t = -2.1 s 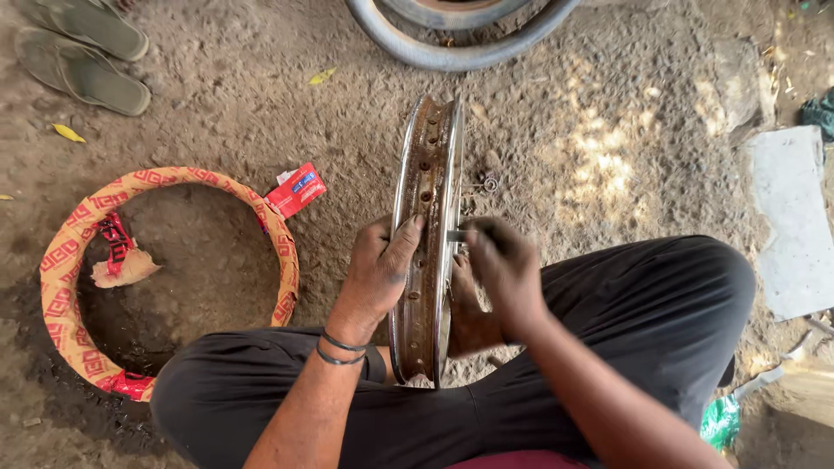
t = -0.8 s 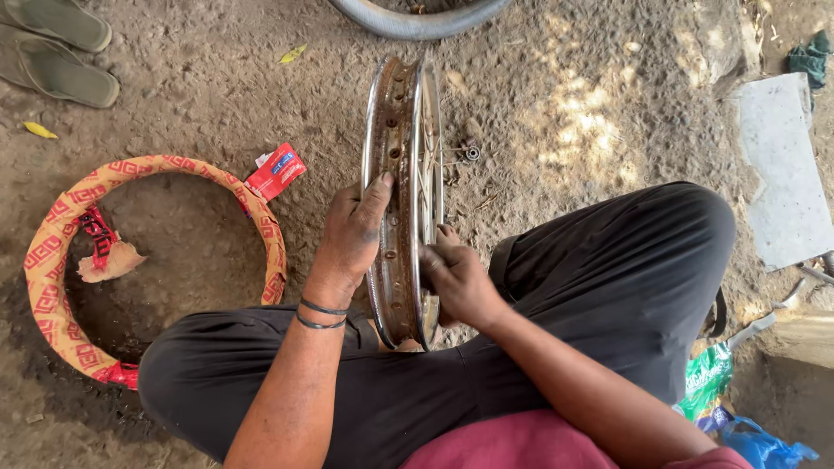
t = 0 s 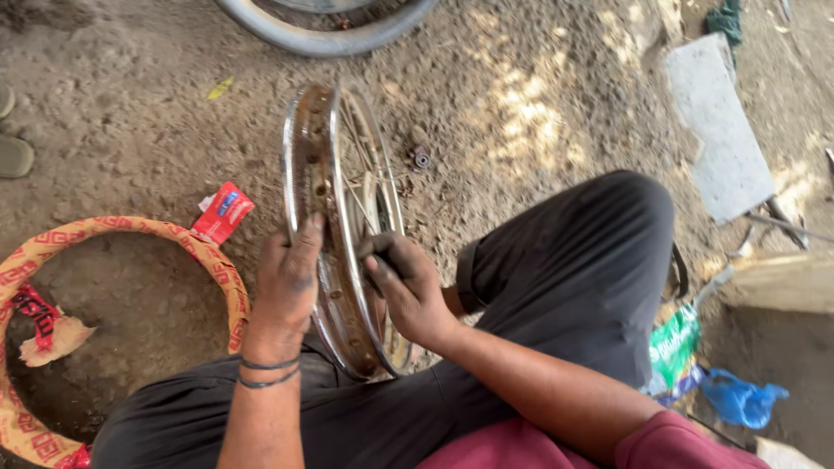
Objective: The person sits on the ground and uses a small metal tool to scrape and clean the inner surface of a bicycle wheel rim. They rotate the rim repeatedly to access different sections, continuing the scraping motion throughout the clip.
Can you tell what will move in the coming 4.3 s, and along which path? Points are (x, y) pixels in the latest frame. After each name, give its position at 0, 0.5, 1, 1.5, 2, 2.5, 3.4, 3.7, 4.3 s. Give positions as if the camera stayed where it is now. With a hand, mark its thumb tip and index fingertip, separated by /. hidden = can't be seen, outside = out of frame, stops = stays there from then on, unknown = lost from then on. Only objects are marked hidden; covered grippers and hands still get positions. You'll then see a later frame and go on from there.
chrome spoked wheel rim with hub: (347, 228) (331, 233) (326, 246) (315, 255) (322, 242) (329, 236) (294, 238) (296, 236) (309, 239)
small flat metal spanner: (367, 255) (357, 254) (348, 252) (334, 294) (345, 255) (326, 288) (249, 216) (315, 232) (304, 257)
left hand: (313, 221)/(324, 243) (301, 209)/(311, 242) (290, 218)/(295, 255) (256, 247)/(263, 242) (223, 257)/(263, 248) (226, 256)/(254, 250) (208, 250)/(237, 252) (242, 238)/(266, 241) (237, 243)/(269, 246)
right hand: (372, 257)/(363, 253) (339, 107)/(332, 101) (353, 249)/(357, 271) (340, 287)/(343, 278) (345, 257)/(343, 252) (331, 286)/(324, 271) (264, 138)/(259, 151) (321, 206)/(311, 214) (323, 262)/(328, 263)

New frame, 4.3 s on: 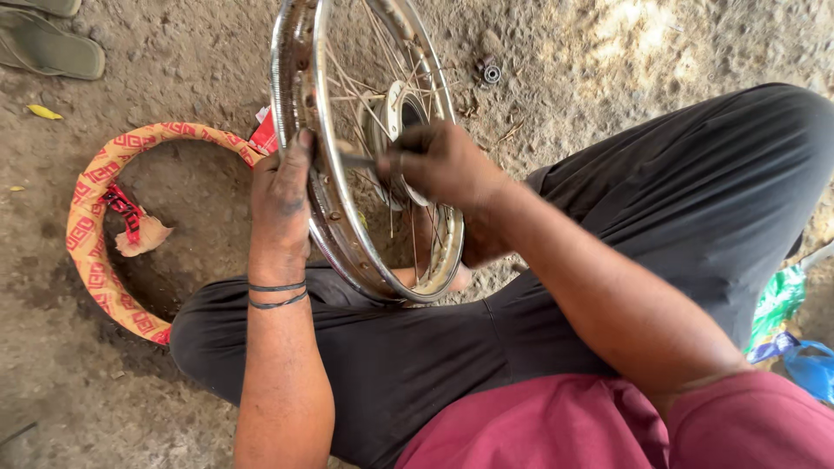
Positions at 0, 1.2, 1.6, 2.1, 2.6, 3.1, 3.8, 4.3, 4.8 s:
chrome spoked wheel rim with hub: (370, 137) (386, 133) (381, 122) (409, 159) (480, 133) (494, 134) (501, 145) (497, 146) (495, 142)
small flat metal spanner: (365, 162) (383, 178) (390, 151) (419, 41) (475, 23) (509, 114) (583, 96) (599, 99) (612, 103)
left hand: (301, 133)/(332, 144) (280, 141)/(312, 151) (252, 139)/(295, 129) (368, 117)/(364, 110) (461, 66)/(448, 21) (554, 125)/(533, 131) (583, 51)/(580, 86) (592, 41)/(601, 69) (586, 34)/(596, 78)
right hand: (383, 167)/(389, 171) (379, 184)/(380, 178) (390, 160)/(389, 155) (429, 68)/(423, 41) (508, 17)/(505, 4) outside (648, 13)/(628, 21) (645, 13)/(627, 17) (640, 9)/(622, 12)

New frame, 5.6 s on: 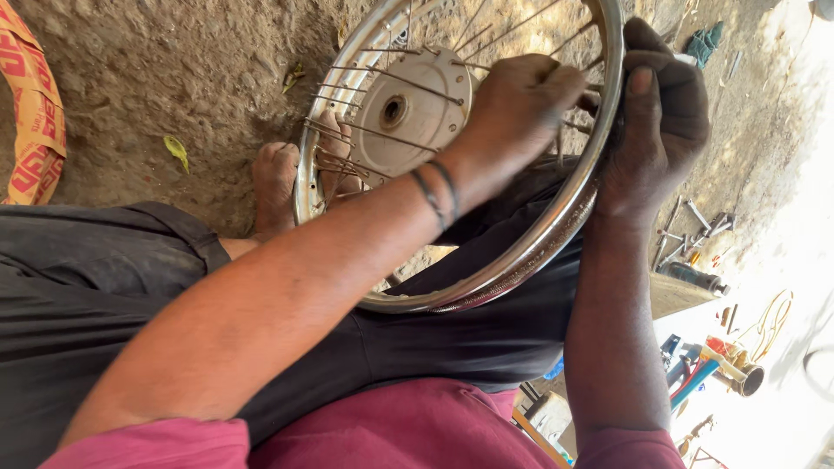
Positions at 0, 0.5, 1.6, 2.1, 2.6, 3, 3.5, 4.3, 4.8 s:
chrome spoked wheel rim with hub: (446, 124) (437, 120) (450, 78) (459, 50) (417, 73) (417, 69) (424, 61) (431, 54) (417, 73)
small flat metal spanner: (559, 137) (538, 114) (516, 44) (496, 89) hidden hidden hidden (518, 117) (518, 123)
left hand: (577, 76)/(562, 117) (566, 62)/(538, 106) (490, 61)/(476, 9) (469, 90)/(452, 78) (509, 150)/(447, 154) (527, 186)/(462, 161) (513, 101)/(517, 116) (510, 130)/(514, 160) (506, 149)/(507, 156)
right hand: (646, 74)/(636, 65) (618, 57)/(623, 44) (598, 1)/outside outside (576, 12)/(569, 0) outside (602, 0)/outside (614, 22)/(618, 15) (609, 37)/(607, 40)

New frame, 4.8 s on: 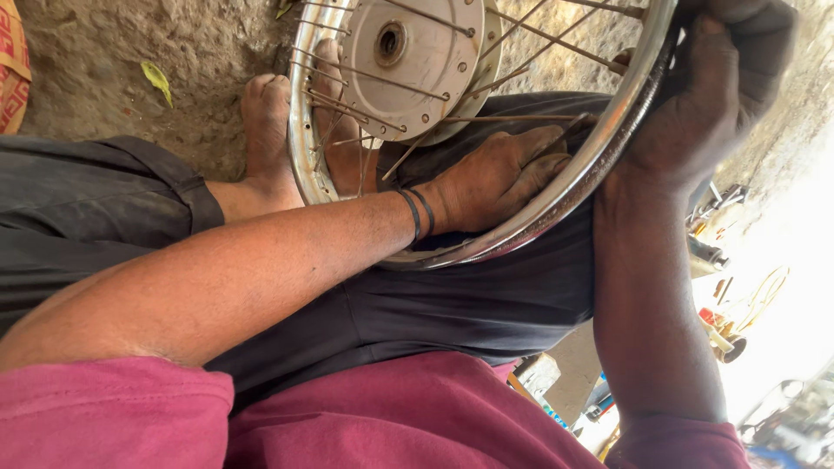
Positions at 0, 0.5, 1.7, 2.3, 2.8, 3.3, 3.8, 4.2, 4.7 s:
chrome spoked wheel rim with hub: (456, 72) (530, 105) (470, 168) (532, 201) (503, 188) (431, 92) (433, 83) (371, 127) (348, 89)
small flat metal spanner: (573, 128) (529, 103) hidden outside (640, 61) (554, 92) (467, 114) (446, 126) outside
left hand: (560, 159)/(558, 163) (521, 123)/(545, 112) (478, 79)/(492, 85) (539, 43)/(511, 52) (531, 145)/(524, 80) (245, 15)/(297, 45) (297, 21)/(331, 15) (275, 22)/outside outside/(276, 26)
right hand: (702, 26)/(700, 32) (676, 3)/outside (548, 118)/(628, 31) (675, 148)/(756, 81) (721, 53)/(606, 51) (559, 103)/(537, 83) (462, 144)/(435, 82) (428, 126)/(417, 92) outside

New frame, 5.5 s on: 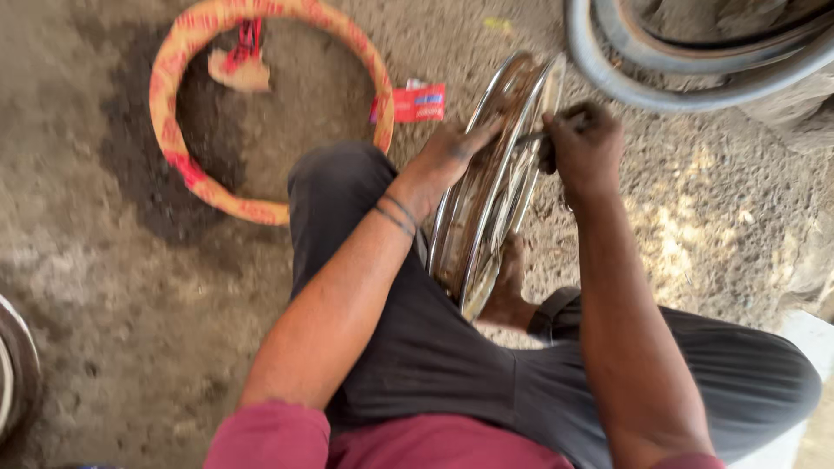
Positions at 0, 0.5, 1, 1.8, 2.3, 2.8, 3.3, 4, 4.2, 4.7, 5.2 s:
chrome spoked wheel rim with hub: (495, 189) (502, 185) (503, 181) (508, 186) (505, 192) (509, 188) (502, 189) (513, 191) (518, 193) (518, 183) (505, 192)
small flat metal spanner: (537, 134) (504, 188) (524, 172) (552, 128) (526, 169) (541, 139) (558, 106) (568, 148) (571, 137) (577, 108) hidden
left hand: (496, 131)/(500, 146) (492, 129)/(504, 131) (488, 130)/(498, 135) (491, 118)/(496, 118) (511, 107)/(492, 137) (509, 107)/(503, 134) (514, 112)/(486, 147) (529, 113)/(494, 152) (540, 122)/(511, 159) (536, 107)/(523, 134) (527, 115)/(509, 137)
right hand: (547, 119)/(550, 132) (492, 200)/(484, 203) (561, 164)/(540, 185) (570, 110)/(575, 113) (516, 167)/(506, 174) (596, 23)/(575, 55) (572, 88)/(564, 100) (631, 120)/(592, 129) (624, 37)/(621, 40) (593, 88)/(603, 87) (578, 88)/(591, 77)

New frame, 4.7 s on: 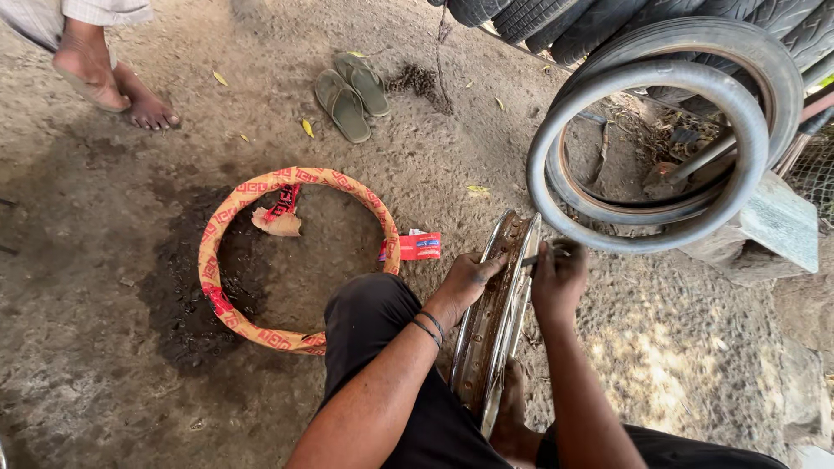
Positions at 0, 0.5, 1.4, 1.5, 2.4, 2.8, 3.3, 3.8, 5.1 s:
chrome spoked wheel rim with hub: (496, 319) (485, 327) (477, 309) (479, 333) stops
small flat metal spanner: (534, 259) hidden hidden hidden (499, 329) (521, 248) (490, 317) hidden (520, 241)
left hand: (503, 259)/(496, 279) (497, 264)/(484, 281) (464, 248)/(470, 256) (472, 261)/(474, 269) (475, 267)/(483, 262) (472, 264)/(479, 268) (476, 264)/(484, 266) (478, 264)/(487, 262) (473, 262)/(481, 259)
right hand: (543, 246)/(550, 245) (533, 246)/(540, 238) (495, 283)/(500, 270) (517, 252)/(521, 249) (511, 301)/(509, 309) (523, 238)/(523, 244) (491, 314)/(491, 309) (525, 229)/(521, 229) (524, 229)/(528, 227)

